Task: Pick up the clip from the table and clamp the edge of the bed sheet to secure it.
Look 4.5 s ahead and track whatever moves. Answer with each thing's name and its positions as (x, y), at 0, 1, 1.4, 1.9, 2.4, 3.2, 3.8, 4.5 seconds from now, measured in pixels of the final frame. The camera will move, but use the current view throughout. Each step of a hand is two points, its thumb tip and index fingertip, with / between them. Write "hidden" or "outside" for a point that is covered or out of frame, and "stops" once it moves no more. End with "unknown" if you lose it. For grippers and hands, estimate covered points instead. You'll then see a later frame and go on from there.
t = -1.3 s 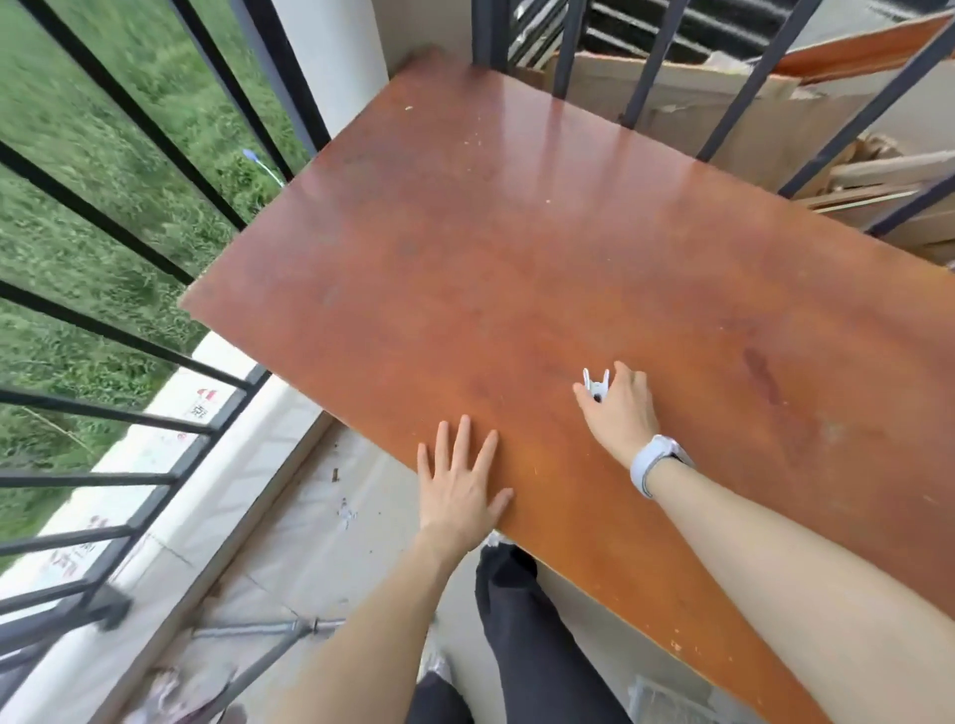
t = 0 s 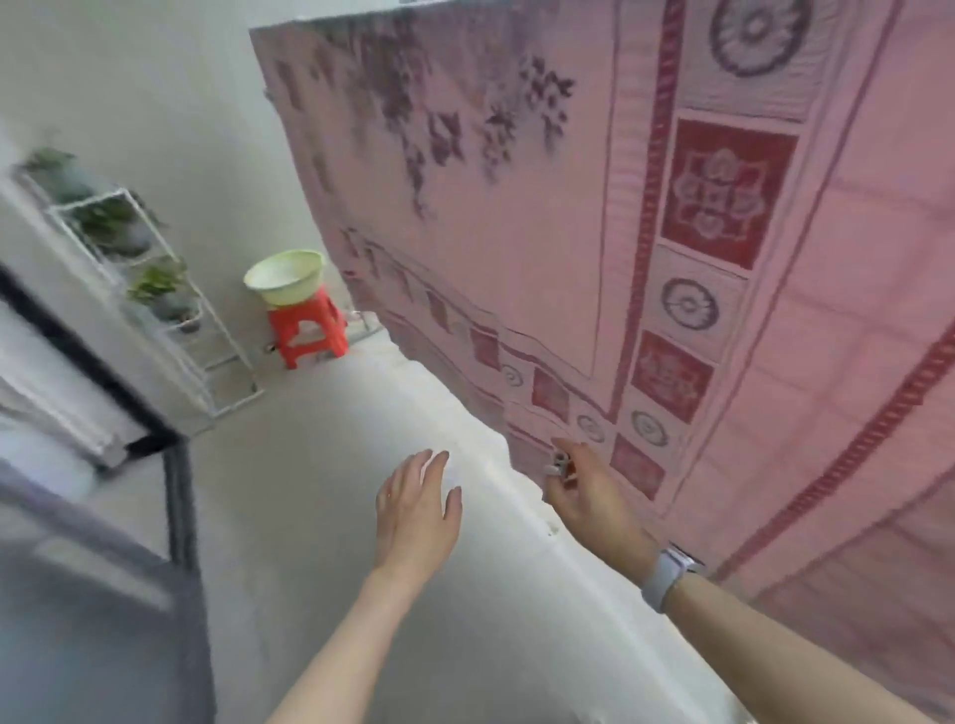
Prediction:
light gray plastic clip: (561, 464) (264, 195) (265, 168) (272, 151) (286, 155) (285, 152) (293, 157) (270, 134)
pink patterned bed sheet: (642, 284) (642, 284) (642, 284) (642, 284) (642, 284) (307, 118) stops
left hand: (452, 494)/(443, 463) (216, 215)/(211, 208) (228, 187)/(227, 187) (247, 161)/(247, 158) (287, 154)/(289, 154) (292, 155)/(296, 153) (286, 157)/(290, 155) (286, 160)/(285, 156)
right hand: (548, 469)/(549, 454) (260, 192)/(261, 185) (260, 164)/(264, 157) (267, 152)/(269, 148) (284, 156)/(288, 150) (283, 149)/(288, 150) (290, 165)/(289, 152) (266, 138)/(270, 134)

